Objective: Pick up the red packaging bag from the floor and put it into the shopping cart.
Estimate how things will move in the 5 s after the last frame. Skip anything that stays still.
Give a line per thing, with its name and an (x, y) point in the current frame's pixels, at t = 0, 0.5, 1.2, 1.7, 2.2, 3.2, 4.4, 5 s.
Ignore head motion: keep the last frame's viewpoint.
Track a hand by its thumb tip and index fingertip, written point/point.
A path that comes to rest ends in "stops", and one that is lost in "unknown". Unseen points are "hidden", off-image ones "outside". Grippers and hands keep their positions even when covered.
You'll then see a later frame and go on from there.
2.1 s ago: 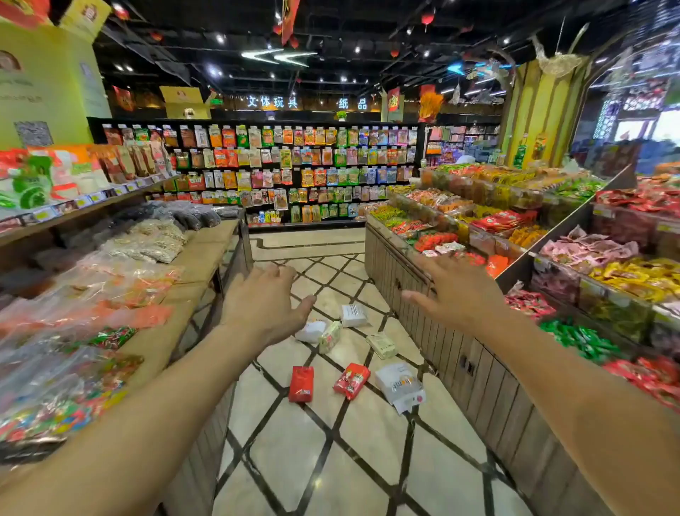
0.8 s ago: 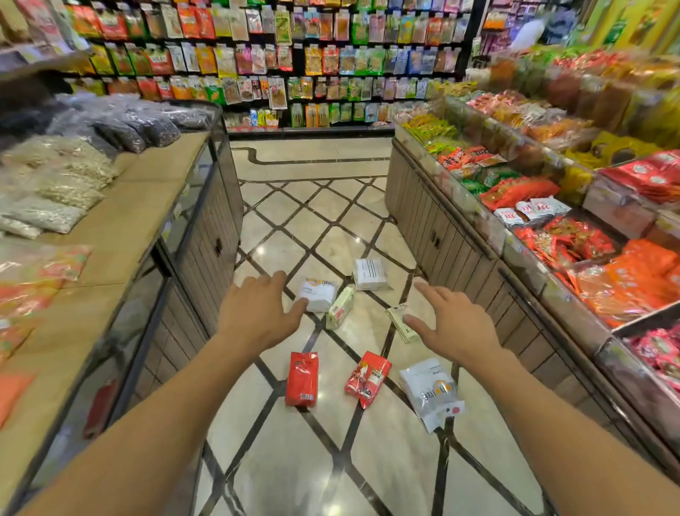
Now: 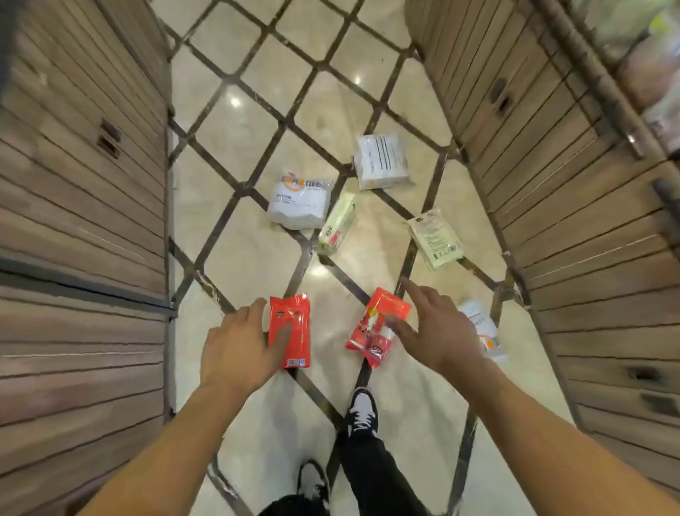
red packaging bag with barcode: (291, 331) (291, 331) (291, 332) (300, 331) (305, 247) hidden hidden hidden
red packaging bag with cup picture: (378, 326) (378, 326) (367, 327) (359, 329) (402, 250) hidden hidden hidden
left hand: (291, 320)/(264, 305) (308, 328)/(295, 319) (299, 325)/(279, 325) (307, 324)/(290, 319) (315, 229)/(290, 229) unknown
right hand: (387, 312)/(403, 273) (370, 322)/(388, 309) (358, 326)/(384, 314) (351, 321)/(373, 310) (401, 228)/(422, 224) unknown

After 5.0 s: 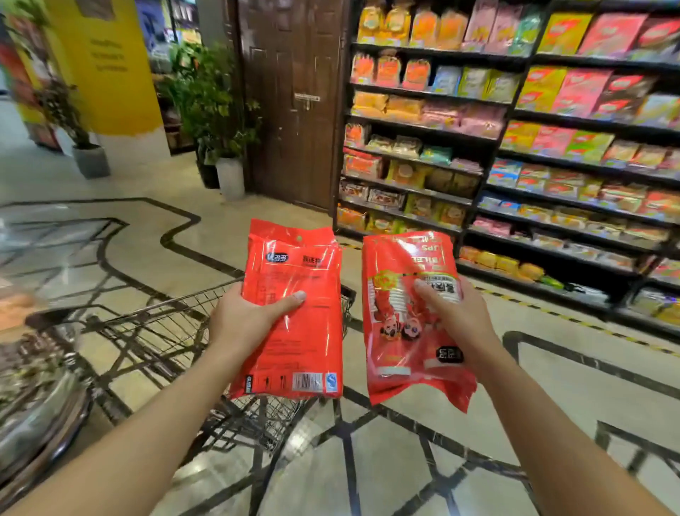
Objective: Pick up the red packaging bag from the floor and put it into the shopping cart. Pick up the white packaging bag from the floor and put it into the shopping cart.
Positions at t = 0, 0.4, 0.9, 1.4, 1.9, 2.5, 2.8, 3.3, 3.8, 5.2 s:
red packaging bag with barcode: (291, 311) (277, 280) (220, 319) (217, 360) (225, 380) (227, 379) (227, 379) hidden hidden hidden
red packaging bag with cup picture: (414, 317) (361, 259) (293, 275) (260, 318) (263, 354) (264, 353) (264, 353) (264, 353) hidden hidden
left hand: (303, 294)/(279, 296) (290, 258)/(270, 265) (230, 289)/(215, 303) (216, 330)/(204, 358) (233, 361)/(215, 377) (230, 340)/(202, 342) (183, 314)/(140, 324) outside unknown
right hand: (411, 282)/(429, 275) (356, 237)/(365, 238) (284, 261)/(289, 260) (252, 309)/(258, 298) (257, 347)/(267, 338) (239, 319)/(246, 314) (204, 295)/(190, 292) (2, 332)/outside unknown

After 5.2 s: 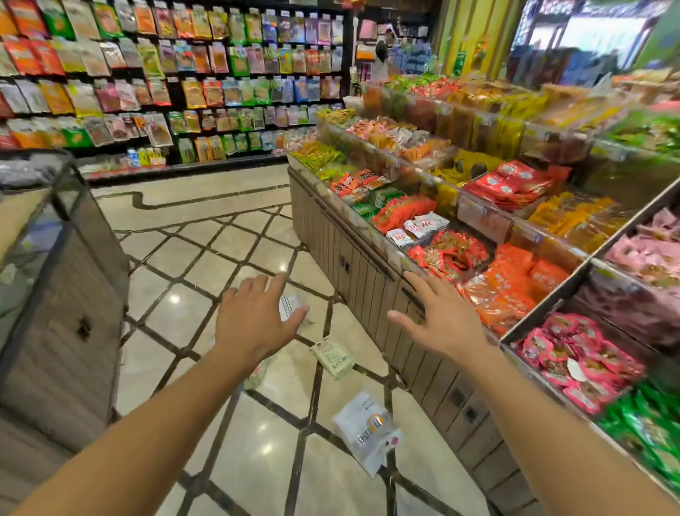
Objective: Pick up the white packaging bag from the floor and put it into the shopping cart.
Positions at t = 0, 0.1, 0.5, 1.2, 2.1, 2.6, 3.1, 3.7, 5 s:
white packaging bag with orange logo: (367, 430) (367, 430) (367, 430) (367, 430) (361, 420) (359, 416) (355, 399) (366, 337) outside
left hand: (308, 305)/(279, 285) (322, 294)/(297, 276) (356, 276)/(337, 270) (349, 404)/(337, 408) (356, 413)/(341, 424) (358, 404)/(336, 411) (352, 385)/(341, 390) (361, 323)/(349, 323) outside
right hand: (390, 309)/(405, 274) (394, 299)/(410, 270) (395, 283)/(406, 271) (367, 415)/(378, 412) (361, 399)/(373, 399) (366, 396)/(380, 404) (363, 380)/(377, 381) (385, 327)/(390, 330) outside

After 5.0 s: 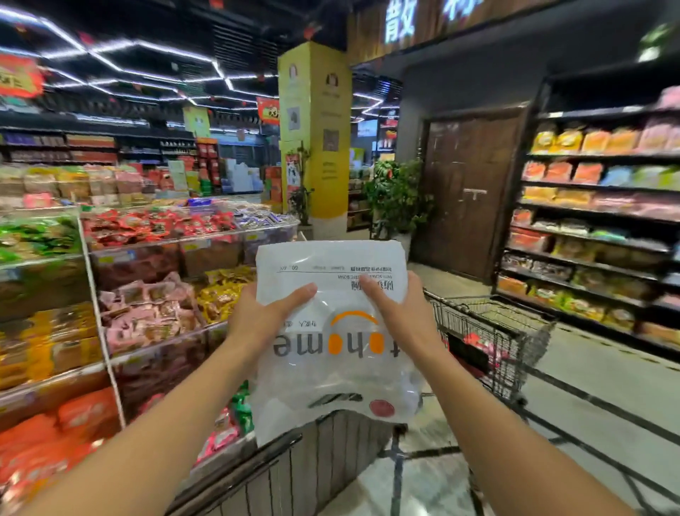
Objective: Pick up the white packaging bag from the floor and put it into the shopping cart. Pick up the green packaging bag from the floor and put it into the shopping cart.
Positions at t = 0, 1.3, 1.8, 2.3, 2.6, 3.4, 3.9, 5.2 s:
white packaging bag with orange logo: (334, 332) (593, 284) (578, 268) (521, 271) (501, 288) (479, 337) (479, 332) hidden
left hand: (312, 292)/(299, 286) (591, 255)/(561, 261) (576, 245)/(550, 253) (521, 249)/(499, 256) (496, 271)/(480, 277) (470, 334)/(460, 339) (470, 317)/(453, 323) outside
right hand: (361, 274)/(378, 272) (618, 258)/(631, 266) (597, 246)/(600, 251) (530, 248)/(527, 252) (504, 266)/(501, 268) (475, 319)/(473, 322) (473, 316)/(473, 317) (573, 294)/(534, 276)

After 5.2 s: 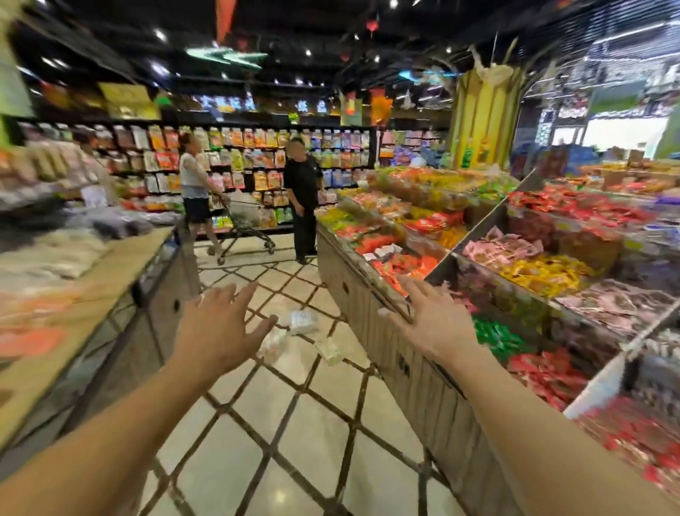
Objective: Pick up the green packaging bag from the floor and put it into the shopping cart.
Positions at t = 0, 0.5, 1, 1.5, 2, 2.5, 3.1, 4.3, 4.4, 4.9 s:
green packaging bag with colorful cups: (273, 345) (273, 345) (273, 345) (273, 345) (273, 345) (273, 345) (277, 343) (285, 317) (286, 300) (301, 221)
green packaging bag with barcode: (329, 350) (329, 350) (329, 350) (329, 350) (329, 350) (329, 350) (325, 350) (312, 317) (311, 300) (331, 223)
left hand: (279, 313)/(256, 277) (260, 262)/(242, 250) (269, 246)/(257, 241) (270, 230)/(262, 231) (285, 241)/(278, 244) (288, 299)/(282, 301) (284, 339)/(277, 333) (290, 310)/(283, 301) (291, 293)/(284, 284) (306, 218)/(302, 206)
right hand: (378, 305)/(397, 268) (317, 258)/(328, 238) (300, 247)/(308, 234) (296, 234)/(304, 227) (302, 246)/(308, 241) (306, 296)/(312, 293) (322, 343)/(329, 338) (307, 306)/(319, 307) (306, 290)/(318, 292) (328, 213)/(340, 213)

